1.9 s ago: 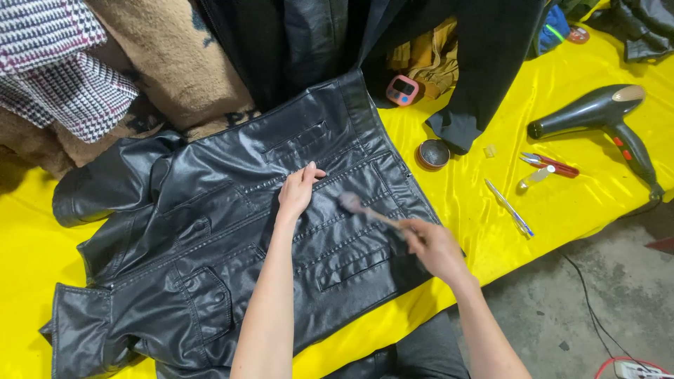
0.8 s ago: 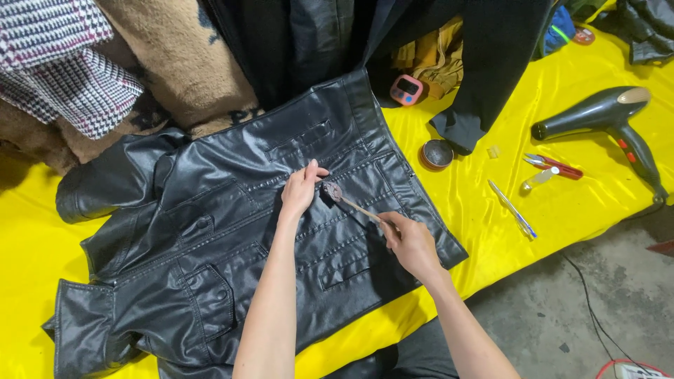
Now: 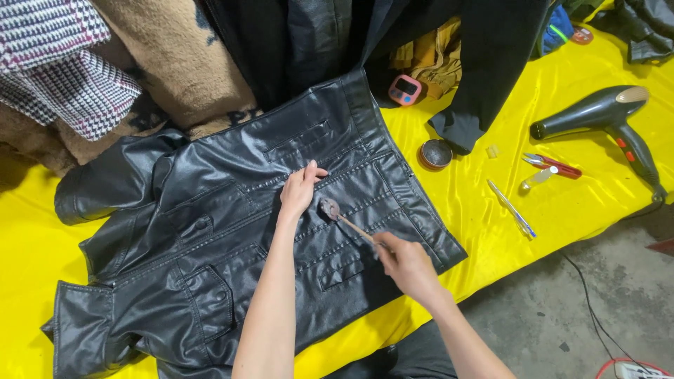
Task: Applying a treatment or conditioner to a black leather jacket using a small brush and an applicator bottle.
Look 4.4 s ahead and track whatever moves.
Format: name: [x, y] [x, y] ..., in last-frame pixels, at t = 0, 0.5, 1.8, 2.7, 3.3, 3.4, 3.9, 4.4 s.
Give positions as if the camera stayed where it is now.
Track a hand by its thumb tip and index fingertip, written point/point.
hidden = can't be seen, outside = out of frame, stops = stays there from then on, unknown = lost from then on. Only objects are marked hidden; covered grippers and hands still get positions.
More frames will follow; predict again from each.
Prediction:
wooden-handled polish brush: [356, 230] [389, 210] [379, 212] [382, 221] [386, 221] [401, 213] [386, 209] [388, 204]
right hand: [379, 250]/[370, 243] [402, 234]/[397, 225] [387, 240]/[384, 225] [395, 249]/[389, 237] [403, 253]/[395, 236] [421, 241]/[412, 229] [400, 231]/[393, 222] [401, 230]/[395, 220]

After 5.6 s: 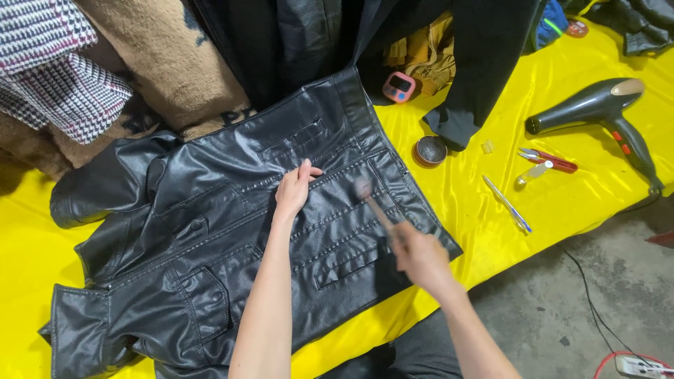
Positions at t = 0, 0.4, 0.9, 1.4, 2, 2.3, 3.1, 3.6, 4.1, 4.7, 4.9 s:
wooden-handled polish brush: [382, 217] [389, 212] [380, 208] [382, 199] [389, 213] [390, 218] [451, 174] [413, 187] [354, 225] [369, 206] [357, 220]
left hand: [305, 160]/[321, 173] [306, 160]/[322, 173] [305, 160]/[321, 173] [305, 160]/[321, 172] [305, 160]/[322, 173] [305, 160]/[321, 173] [305, 160]/[321, 172] [306, 157]/[318, 169] [295, 181]/[296, 187] [295, 193]/[296, 187] [296, 192]/[297, 188]
right hand: [394, 245]/[390, 239] [409, 239]/[400, 230] [398, 231]/[392, 222] [394, 223]/[389, 220] [404, 242]/[397, 238] [404, 241]/[402, 240] [458, 187]/[455, 179] [431, 211]/[425, 197] [373, 241]/[365, 232] [383, 229]/[377, 216] [372, 243]/[364, 231]

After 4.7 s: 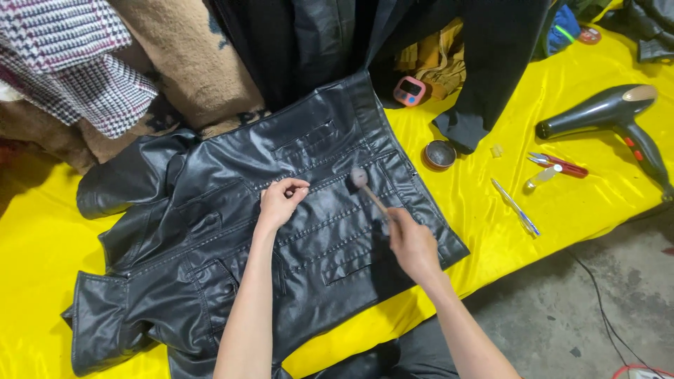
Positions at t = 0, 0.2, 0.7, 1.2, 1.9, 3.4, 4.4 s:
wooden-handled polish brush: [378, 204] [366, 218] [383, 225] [395, 217] [353, 221] [460, 183] [462, 180]
left hand: [307, 191]/[308, 186] [307, 190]/[308, 186] [306, 190]/[307, 187] [308, 190]/[308, 187] [307, 191]/[307, 187] [345, 179]/[336, 179] [340, 181]/[337, 183]
right hand: [392, 227]/[385, 215] [381, 241]/[373, 229] [395, 251]/[388, 239] [407, 246]/[402, 230] [371, 245]/[362, 233] [482, 198]/[479, 192] [538, 183]/[567, 169]

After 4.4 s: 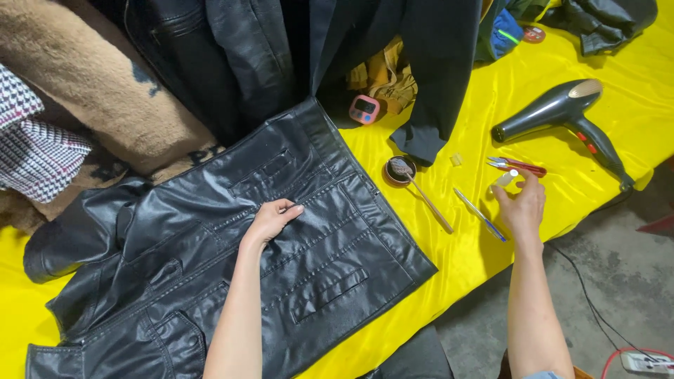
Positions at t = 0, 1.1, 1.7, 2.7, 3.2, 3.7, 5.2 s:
small clear spray bottle: [504, 180] [392, 191] [347, 218] [347, 209] [333, 213] [325, 212] [320, 220]
left hand: [304, 207]/[301, 209] [303, 208]/[302, 204] [304, 208]/[303, 202] [303, 207]/[302, 201] [301, 206]/[301, 201] [300, 206]/[302, 201] [272, 182]/[299, 198]
right hand: [496, 189]/[521, 172] [382, 195]/[386, 180] [341, 225]/[341, 202] [340, 208]/[335, 197] [324, 211]/[321, 203] [313, 214]/[314, 203] [313, 226]/[311, 213]

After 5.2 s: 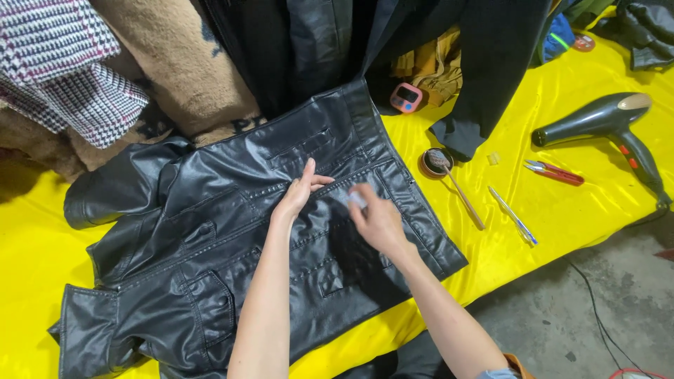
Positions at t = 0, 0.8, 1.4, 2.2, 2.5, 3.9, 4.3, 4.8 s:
small clear spray bottle: [358, 201] [392, 176] [386, 177] [361, 186] [351, 194] [377, 194] [345, 192] [350, 206]
left hand: [311, 159]/[333, 179] [329, 190]/[331, 181] [332, 190]/[333, 181] [328, 182]/[333, 179] [310, 160]/[332, 178] [328, 190]/[332, 180] [309, 163]/[330, 176] [307, 162]/[328, 177]
right hand: [350, 206]/[348, 193] [382, 182]/[380, 164] [375, 182]/[374, 166] [350, 188]/[352, 175] [340, 197]/[340, 183] [366, 193]/[366, 185] [332, 197]/[333, 183] [339, 203]/[337, 201]

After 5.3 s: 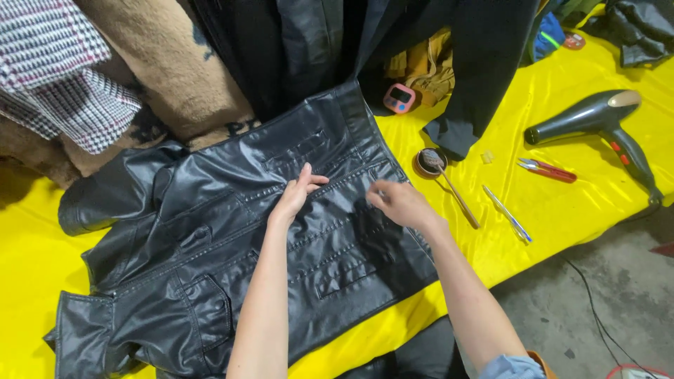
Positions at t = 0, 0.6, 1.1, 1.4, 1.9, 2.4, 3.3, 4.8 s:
small clear spray bottle: [379, 196] [376, 183] [333, 205] [321, 210] [327, 195] [338, 207] [377, 193] [332, 189]
left hand: [303, 165]/[324, 179] [305, 166]/[325, 178] [305, 164]/[327, 177] [303, 162]/[328, 177] [304, 160]/[328, 177] [301, 162]/[326, 177] [328, 193]/[328, 179] [297, 161]/[326, 177]
right hand: [368, 196]/[368, 194] [364, 182]/[363, 182] [325, 204]/[328, 201] [314, 216]/[316, 207] [316, 200]/[314, 188] [329, 212]/[329, 205] [372, 202]/[370, 188] [325, 194]/[321, 181]

